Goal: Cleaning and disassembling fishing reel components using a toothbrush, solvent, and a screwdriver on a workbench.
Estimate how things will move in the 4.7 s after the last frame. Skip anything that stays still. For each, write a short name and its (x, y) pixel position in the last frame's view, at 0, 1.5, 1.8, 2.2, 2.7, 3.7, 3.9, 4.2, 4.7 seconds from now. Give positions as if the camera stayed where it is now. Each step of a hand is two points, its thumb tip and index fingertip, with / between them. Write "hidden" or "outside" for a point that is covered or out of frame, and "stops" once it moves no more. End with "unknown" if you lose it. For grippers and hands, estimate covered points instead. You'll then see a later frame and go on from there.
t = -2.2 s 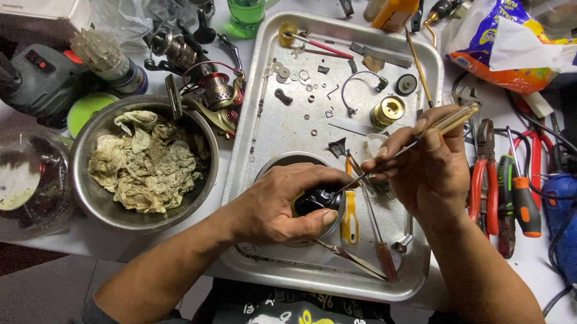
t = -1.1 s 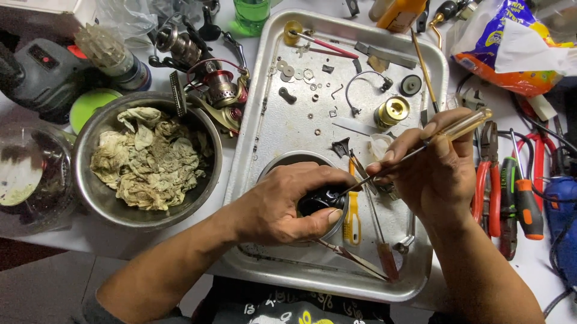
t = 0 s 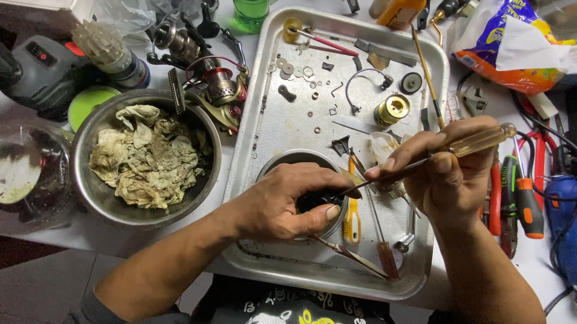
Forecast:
screwdriver with clear amber handle: (427, 160) (432, 168) (438, 168) (439, 179) (443, 174) (439, 173) (436, 173) (443, 183) (444, 178)
left hand: (332, 212)/(354, 186) (334, 211)/(355, 191) (336, 214)/(356, 195) (338, 215)/(358, 200) (340, 211)/(360, 199) (338, 215)/(358, 203) (340, 214)/(358, 206) (339, 213)/(359, 204) (339, 219)/(361, 194)
right hand: (440, 160)/(447, 133) (444, 168)/(453, 147) (447, 170)/(459, 146) (450, 181)/(464, 158) (448, 180)/(460, 157) (450, 179)/(456, 159) (446, 178)/(455, 156) (449, 187)/(461, 162) (446, 179)/(457, 161)

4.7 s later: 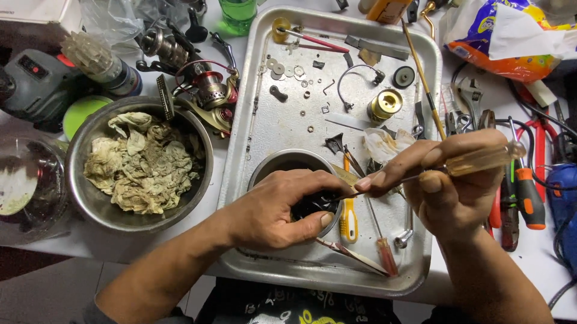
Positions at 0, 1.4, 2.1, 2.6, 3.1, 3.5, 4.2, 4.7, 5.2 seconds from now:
screwdriver with clear amber handle: (428, 173) (427, 171) (426, 175) (423, 170) (430, 171) (425, 170) (428, 173) (430, 171) (420, 158)
left hand: (328, 218)/(350, 192) (322, 212)/(343, 189) (320, 206)/(340, 183) (319, 207)/(339, 185) (324, 216)/(348, 185) (324, 213)/(342, 193) (323, 213)/(343, 187) (334, 214)/(344, 190) (332, 212)/(343, 185)
right hand: (430, 174)/(441, 155) (433, 173)/(426, 162) (421, 175)/(425, 164) (421, 169)/(415, 165) (427, 170)/(411, 170) (426, 166)/(418, 164) (427, 170)/(417, 170) (431, 171)/(433, 158) (427, 153)/(421, 148)

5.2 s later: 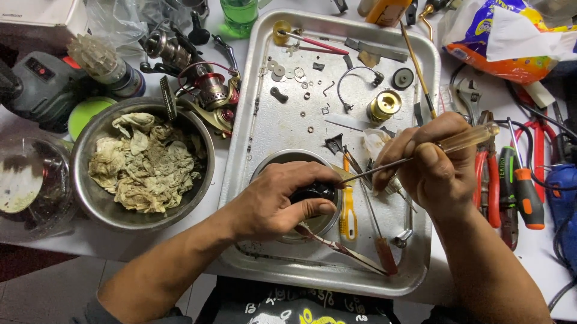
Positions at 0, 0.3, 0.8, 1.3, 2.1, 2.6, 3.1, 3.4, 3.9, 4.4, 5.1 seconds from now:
screwdriver with clear amber handle: (417, 156) (412, 158) (411, 157) (412, 161) (419, 158) (418, 162) (429, 168) (418, 163) (424, 163) (410, 159) (429, 176)
left hand: (331, 209)/(343, 183) (334, 208)/(342, 192) (331, 209)/(342, 194) (335, 213)/(342, 194) (334, 214)/(345, 193) (336, 215)/(348, 189) (336, 216)/(347, 192) (335, 214)/(344, 192) (332, 213)/(346, 186) (328, 215)/(342, 190) (334, 220)/(349, 198)
right hand: (424, 151)/(418, 147) (420, 148)/(416, 149) (416, 148)/(414, 148) (421, 150)/(417, 150) (424, 151)/(419, 150) (421, 155)/(419, 152) (433, 163)/(429, 157) (427, 154)/(423, 150) (433, 156)/(426, 152) (425, 147)/(417, 148) (423, 179)/(411, 173)

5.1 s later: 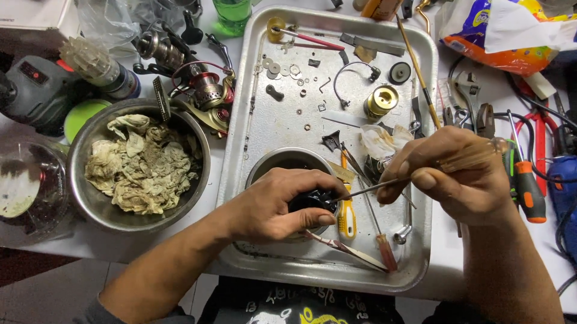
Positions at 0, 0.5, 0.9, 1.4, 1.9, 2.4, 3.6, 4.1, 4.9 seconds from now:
screwdriver with clear amber handle: (424, 173) (427, 169) (411, 172) (424, 174) (425, 166) (412, 166) (417, 170) (411, 164) (412, 133)
black fishing reel rotor: (314, 202) (314, 206) (313, 210) (313, 203) (310, 197) (306, 194) (306, 193) (307, 192) (310, 204)
left hand: (330, 219)/(345, 196) (331, 224)/(346, 196) (331, 226)/(345, 207) (329, 218)/(344, 192) (327, 210)/(341, 184) (324, 206)/(335, 190) (328, 205)/(335, 192) (327, 204)/(335, 189) (323, 248)/(333, 190)
right hand: (418, 176)/(406, 170) (429, 168)/(420, 165) (414, 170)/(406, 168) (424, 176)/(411, 169) (422, 164)/(408, 160) (421, 164)/(405, 160) (421, 167)/(405, 162) (414, 159)/(397, 159) (424, 110)/(424, 124)

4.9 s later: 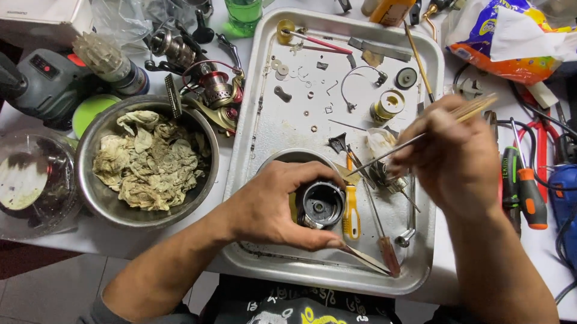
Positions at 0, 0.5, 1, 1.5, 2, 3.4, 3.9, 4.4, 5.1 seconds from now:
screwdriver with clear amber handle: (422, 136) (444, 199) (388, 229) (385, 228) (416, 198) (371, 240) (370, 232) (377, 237) (376, 233)
black fishing reel rotor: (320, 203) (322, 198) (320, 193) (319, 192) (324, 195) stops
left hand: (334, 246)/(343, 189) (348, 235)/(334, 189) (350, 231)/(328, 182) (348, 222)/(331, 179) (351, 226)/(335, 178) (350, 223)/(334, 177) (346, 217)/(336, 174) (349, 218)/(332, 173) (353, 219)/(337, 175)
right hand: (436, 113)/(434, 127) (442, 204)/(422, 197) (367, 239)/(381, 212) (362, 236)/(374, 212) (406, 199)/(404, 191) (359, 248)/(369, 236) (355, 240)/(361, 227) (362, 245)/(371, 229) (363, 236)/(366, 224)

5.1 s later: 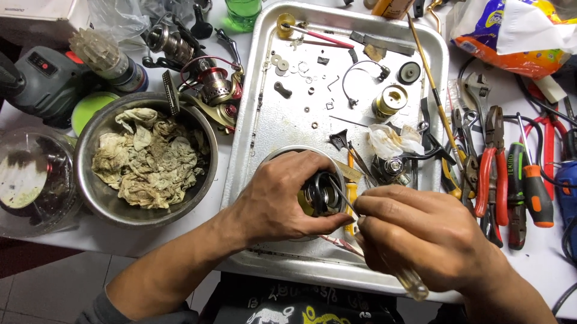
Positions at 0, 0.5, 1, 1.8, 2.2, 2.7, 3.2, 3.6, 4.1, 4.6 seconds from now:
screwdriver with clear amber handle: (373, 234) (380, 225) (370, 232) (388, 225) (372, 230) (366, 235) (371, 228) (358, 234) (362, 235) (360, 230)
left hand: (351, 219)/(335, 174) (349, 216)/(333, 173) (349, 216)/(332, 171) (345, 220)/(332, 171) (346, 216)/(334, 172) (347, 214)/(331, 164) (349, 215)/(334, 168) (343, 208)/(328, 163) stops
right hand: (359, 237)/(363, 224) (365, 229)/(369, 217) (357, 236)/(364, 223) (370, 226)/(377, 215) (361, 235)/(365, 221) (358, 239)/(362, 225) (365, 234)/(363, 219) (349, 241)/(356, 227) (357, 240)/(360, 226) (349, 237)/(352, 220)

